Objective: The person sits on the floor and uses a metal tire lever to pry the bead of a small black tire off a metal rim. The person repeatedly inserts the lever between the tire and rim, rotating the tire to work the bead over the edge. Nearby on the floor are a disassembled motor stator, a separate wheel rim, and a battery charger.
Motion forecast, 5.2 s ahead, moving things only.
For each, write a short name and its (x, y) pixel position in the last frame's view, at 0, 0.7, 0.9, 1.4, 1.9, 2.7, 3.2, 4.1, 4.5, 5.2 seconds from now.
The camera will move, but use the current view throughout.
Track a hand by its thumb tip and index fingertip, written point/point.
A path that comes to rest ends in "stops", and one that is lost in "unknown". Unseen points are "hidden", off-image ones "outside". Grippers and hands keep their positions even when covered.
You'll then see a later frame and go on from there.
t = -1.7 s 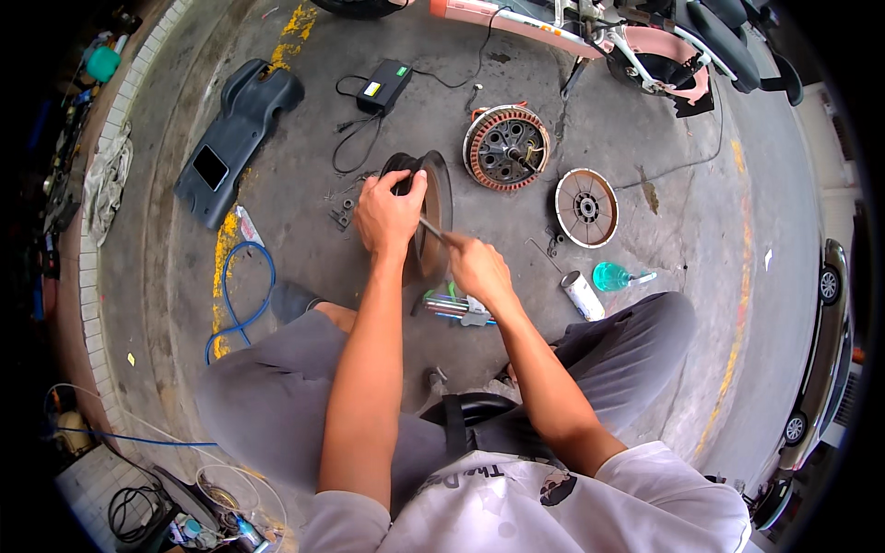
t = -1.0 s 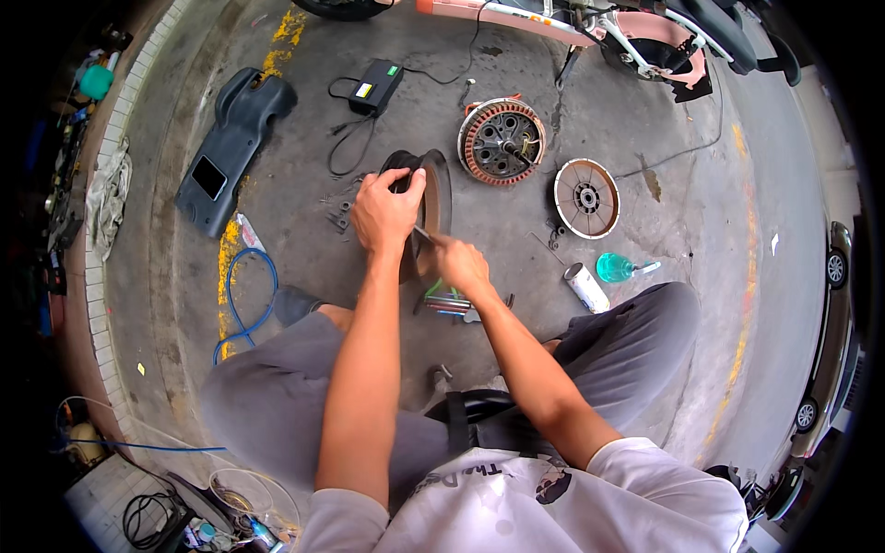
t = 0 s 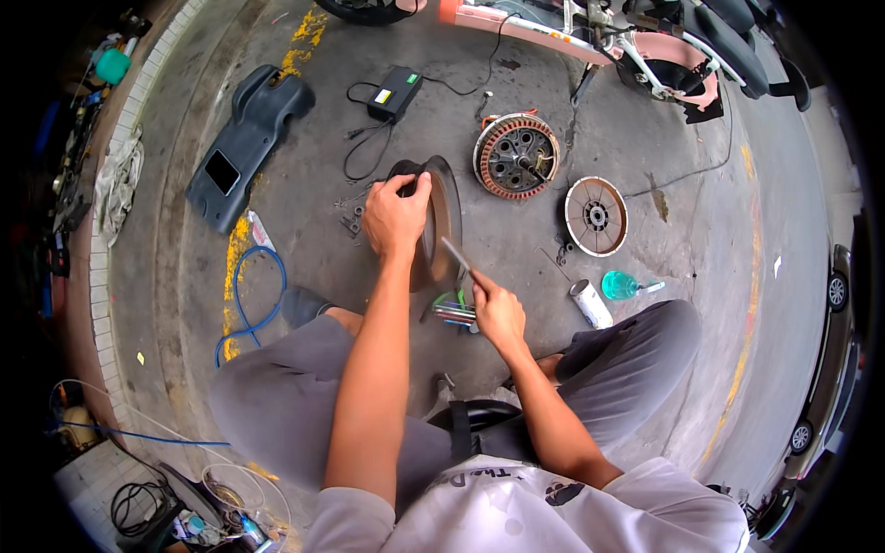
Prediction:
black wheel rim with rusty inner ring: (429, 221) (463, 224) (493, 221) (487, 225) (449, 229) (441, 212) (438, 208) (433, 207) (430, 211) (449, 209)
wire brush with red handle: (463, 263) (477, 290) (484, 286) (499, 277) (495, 266) (458, 247) (455, 282) (457, 262) (461, 236) (467, 249)
left hand: (430, 175)/(414, 177) (490, 199)/(460, 159) (503, 255)/(465, 198) (465, 270)/(442, 237) (448, 211)/(403, 188) (456, 195)/(406, 178) (458, 192)/(408, 172) (441, 186)/(393, 175) (437, 183)/(390, 174) (463, 183)/(415, 166)
right hand: (474, 281)/(471, 269) (484, 302)/(483, 289) (481, 297)/(480, 286) (503, 283)/(496, 282) (498, 279)/(492, 273) (466, 261)/(461, 258) (472, 290)/(468, 277) (472, 281)/(468, 271) (477, 263)/(469, 247) (474, 263)/(473, 254)

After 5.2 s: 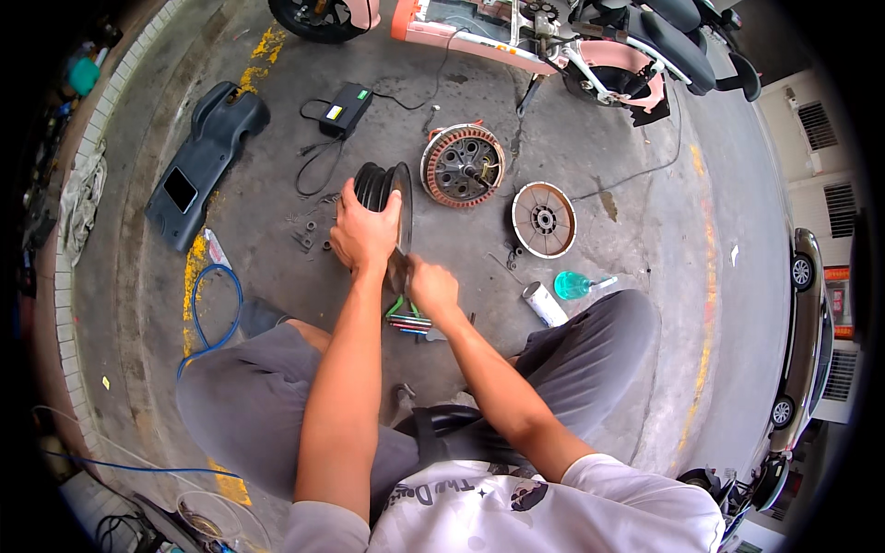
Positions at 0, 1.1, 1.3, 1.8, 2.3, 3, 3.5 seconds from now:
black wheel rim with rusty inner ring: (384, 220) (374, 223) (366, 225) (360, 226) (362, 223) (364, 218) (368, 218)
wire brush with red handle: (405, 259) (399, 270) (397, 248) (391, 279) (390, 273) (397, 271) (427, 241)
left hand: (396, 194)/(350, 181) (377, 195)/(332, 188) (373, 199)/(327, 191) (363, 197)/(321, 194) (360, 194)/(318, 190) (366, 182)/(324, 179) (365, 179)/(322, 179)
right hand: (413, 271)/(412, 263) (412, 285)/(411, 276) (409, 269)/(408, 261) (406, 287)/(402, 277) (416, 290)/(406, 265) (417, 293)/(410, 270) (437, 259)/(435, 242)

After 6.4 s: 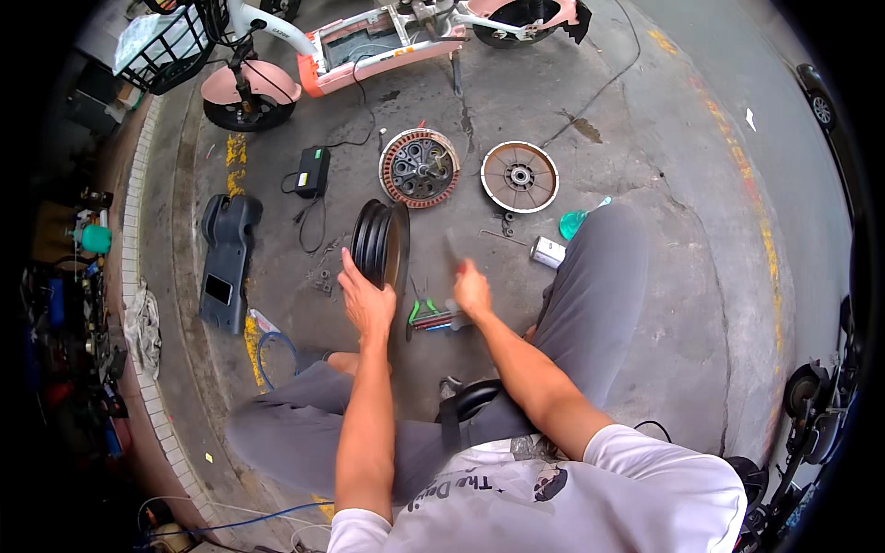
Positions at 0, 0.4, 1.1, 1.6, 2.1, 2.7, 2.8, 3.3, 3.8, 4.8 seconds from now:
black wheel rim with rusty inner ring: (382, 253) (364, 267) (355, 253) (341, 246) (341, 239) (343, 240) (339, 241) (347, 237) (342, 238) (343, 231)
wire brush with red handle: (456, 256) (412, 292) (399, 292) (389, 275) (381, 259) (383, 247) (393, 267) (384, 241) (397, 275) (386, 262)
left hand: (381, 279)/(338, 247) (360, 237)/(314, 222) (351, 235)/(334, 215) (321, 221)/(314, 211) (332, 204)/(326, 198) (329, 204)/(322, 199) (324, 204)/(318, 198) (334, 199)/(329, 193) (331, 200)/(325, 193) (323, 198)/(315, 194)
right hand: (449, 278)/(451, 265) (428, 304)/(425, 285) (413, 303)/(410, 293) (399, 281)/(398, 273) (392, 264)/(393, 256) (395, 255)/(396, 249) (403, 270)/(403, 260) (394, 250)/(396, 245) (406, 278)/(407, 270) (396, 271)/(399, 265)

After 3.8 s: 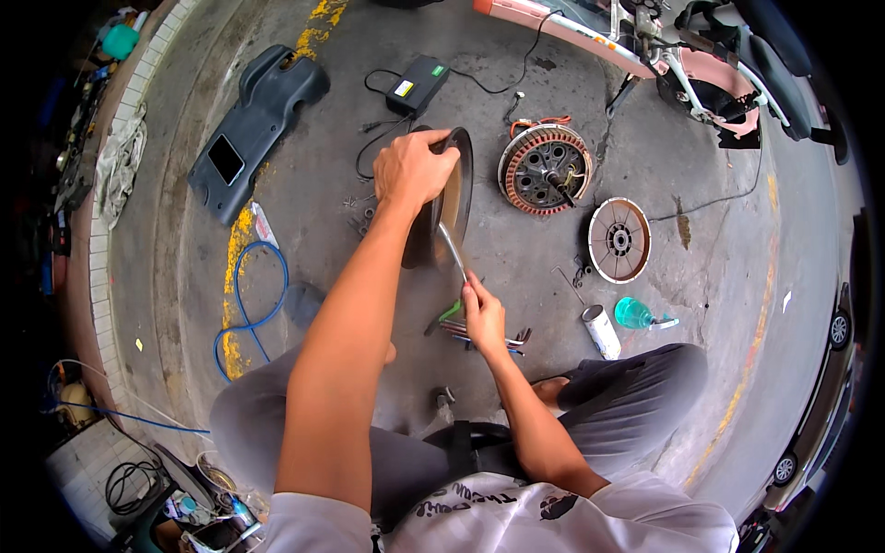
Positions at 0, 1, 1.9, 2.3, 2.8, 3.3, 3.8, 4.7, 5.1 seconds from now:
black wheel rim with rusty inner ring: (436, 199) (439, 189) (453, 199) (443, 198) (438, 194) (440, 194) (446, 195) (465, 208) (456, 220)
wire brush with red handle: (458, 261) (454, 241) (450, 235) (454, 219) (466, 229) (460, 234) (457, 224) (480, 284) (500, 267)
left hand: (454, 148)/(445, 130) (440, 136)/(428, 121) (458, 153)/(452, 132) (437, 148)/(429, 131) (444, 141)/(433, 128) (449, 140)/(437, 128) (462, 146)/(452, 131) (501, 181)/(486, 151) (471, 272)/(414, 227)
right hand: (468, 273)/(470, 261) (463, 260)/(464, 250) (457, 259)/(458, 246) (461, 248)/(462, 235) (475, 250)/(476, 237) (469, 256)/(468, 245) (466, 240)/(467, 230) (488, 309)/(487, 293) (504, 287)/(500, 274)

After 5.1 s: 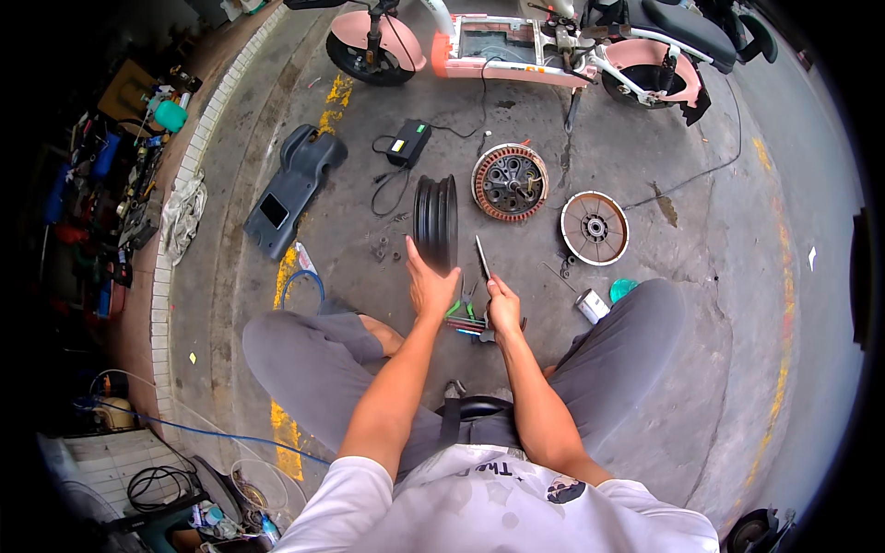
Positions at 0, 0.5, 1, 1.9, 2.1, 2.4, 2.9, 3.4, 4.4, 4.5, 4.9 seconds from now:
black wheel rim with rusty inner ring: (436, 227) (430, 244) (417, 240) (415, 234) (426, 232) (424, 231) (420, 232) (427, 230) (434, 234) (429, 238) (426, 244)
wire brush with red handle: (485, 267) (489, 270) (450, 283) (451, 287) (459, 262) (462, 271) hidden hidden (528, 251) (526, 255) (518, 253)
left hand: (456, 267)/(405, 234) (426, 226)/(396, 195) (412, 226)/(398, 209) (416, 216)/(404, 202) (426, 213)/(415, 198) (421, 212)/(410, 198) (433, 214)/(421, 197) (444, 208)/(432, 192) (416, 229)/(400, 216) (422, 227)/(406, 211) (429, 240)/(383, 215)
right hand: (490, 281)/(489, 275) (486, 284)/(485, 285) (457, 296)/(459, 289) (459, 293)/(462, 289) (463, 269)/(466, 265) (463, 275)/(467, 272) (458, 272)/(464, 270) (472, 286)/(476, 279) (536, 272)/(534, 266) (532, 273)/(530, 267) (519, 272)/(521, 265)

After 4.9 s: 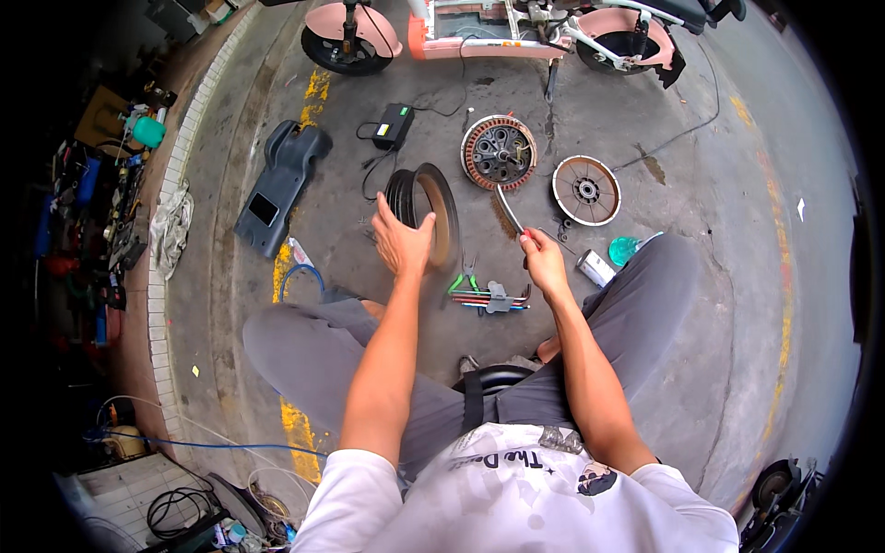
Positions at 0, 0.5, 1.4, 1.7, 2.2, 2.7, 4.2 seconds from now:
wire brush with red handle: (514, 218) (556, 236) (434, 251) (438, 255) (444, 261) (442, 240) (458, 240)
left hand: (425, 215)/(375, 194) (431, 218)/(384, 205) (405, 213)/(369, 206) (430, 206)/(394, 191) (420, 205)/(382, 194) (412, 205)/(378, 194) (420, 190)/(386, 183)
right hand: (518, 237)/(518, 231) (559, 253)/(558, 246) (444, 274)/(448, 261) (447, 258)/(451, 258) (459, 267)/(453, 258) (460, 256)/(453, 245) (471, 255)/(464, 241)

